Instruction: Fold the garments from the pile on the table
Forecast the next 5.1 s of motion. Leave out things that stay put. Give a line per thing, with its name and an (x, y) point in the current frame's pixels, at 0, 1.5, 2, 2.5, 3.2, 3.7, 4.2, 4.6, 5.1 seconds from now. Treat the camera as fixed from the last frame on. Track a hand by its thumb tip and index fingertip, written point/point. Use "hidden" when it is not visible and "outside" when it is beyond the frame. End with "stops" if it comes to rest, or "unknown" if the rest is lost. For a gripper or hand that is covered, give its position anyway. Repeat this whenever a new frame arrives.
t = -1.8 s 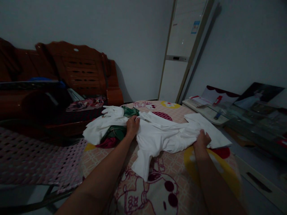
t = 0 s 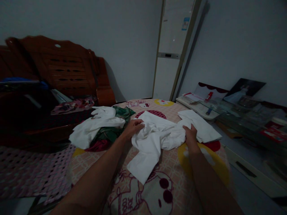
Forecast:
white T-shirt: (157, 134) (144, 138) (160, 135) (157, 136) (154, 132) (151, 132) (158, 133) (159, 136) (159, 138)
left hand: (145, 125)/(144, 127) (132, 119)/(131, 120) (140, 120)/(139, 120) (141, 124)/(140, 121) (136, 116)/(133, 115) (145, 132)/(143, 118) (136, 120)/(140, 115) (131, 121)/(132, 116) (148, 130)/(149, 129)

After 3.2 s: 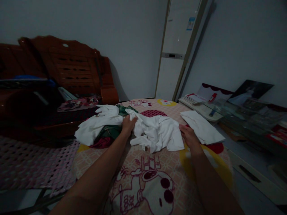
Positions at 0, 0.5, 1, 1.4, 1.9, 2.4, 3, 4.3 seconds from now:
white T-shirt: (156, 131) (154, 131) (161, 132) (161, 135) (161, 137) (159, 136) (159, 135) (154, 127)
left hand: (139, 116)/(136, 114) (148, 131)/(146, 118) (139, 119)/(143, 115) (134, 120)/(135, 115) (151, 129)/(151, 129) unknown
right hand: (178, 127)/(178, 125) (163, 138)/(162, 123) (187, 128)/(185, 121) (186, 134)/(181, 129) (179, 140)/(173, 137) (181, 139)/(176, 136) (186, 131)/(184, 129) (178, 125)/(177, 123)

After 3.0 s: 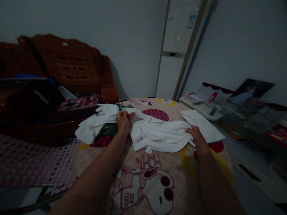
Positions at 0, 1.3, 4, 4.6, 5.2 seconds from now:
white T-shirt: (159, 134) (154, 126) (157, 135) stops
left hand: (127, 109)/(125, 112) (142, 121)/(143, 118) (136, 129)/(136, 130) (141, 125)/(144, 121) (140, 126)/(143, 121)
right hand: (186, 130)/(184, 128) (178, 124)/(177, 122) (197, 142)/(195, 139) (183, 129)/(181, 126) (176, 126)/(176, 129)

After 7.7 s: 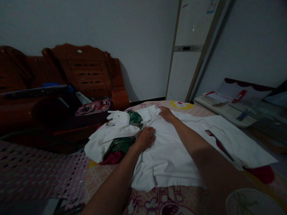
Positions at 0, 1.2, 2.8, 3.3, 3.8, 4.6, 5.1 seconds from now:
white T-shirt: (173, 148) (177, 147) (179, 140) (178, 138) (169, 144) (177, 142) (177, 143)
left hand: (154, 137)/(156, 131) (156, 137)/(159, 129) (134, 121)/(132, 114) (140, 121)/(137, 114) (143, 124)/(143, 116) (174, 182)/(175, 173) (167, 174)/(175, 167)

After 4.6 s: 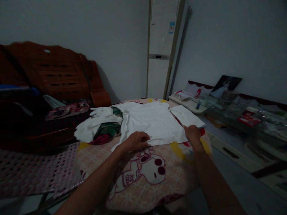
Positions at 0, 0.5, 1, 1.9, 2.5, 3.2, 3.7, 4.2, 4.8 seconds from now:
white T-shirt: (150, 124) (150, 124) (153, 124) (153, 129) stops
left hand: (147, 145)/(149, 141) (144, 144)/(150, 139) (145, 145)/(143, 148) (136, 138)/(139, 135) (123, 135)/(121, 134) (119, 135)/(118, 137) (111, 137)/(111, 136) (130, 129)/(131, 124) (108, 140)/(103, 144)
right hand: (184, 126)/(187, 131) (180, 130)/(181, 127) (189, 128)/(189, 128) (177, 133)/(176, 134) (162, 137)/(161, 137) (139, 148)/(139, 148) (143, 143)/(141, 143) (147, 140)/(146, 141) (142, 143)/(141, 144)

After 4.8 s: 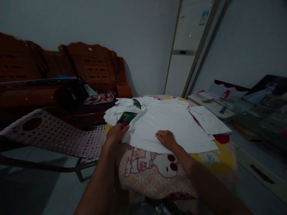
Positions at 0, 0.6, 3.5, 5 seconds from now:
white T-shirt: (167, 124) (165, 124) (175, 126) (176, 126)
left hand: (128, 127)/(123, 129) (125, 135)/(124, 129) (156, 109)/(159, 103) (156, 123)/(156, 118)
right hand: (157, 136)/(155, 136) (157, 136)/(156, 137) (166, 140)/(161, 135) (149, 152)/(144, 147)

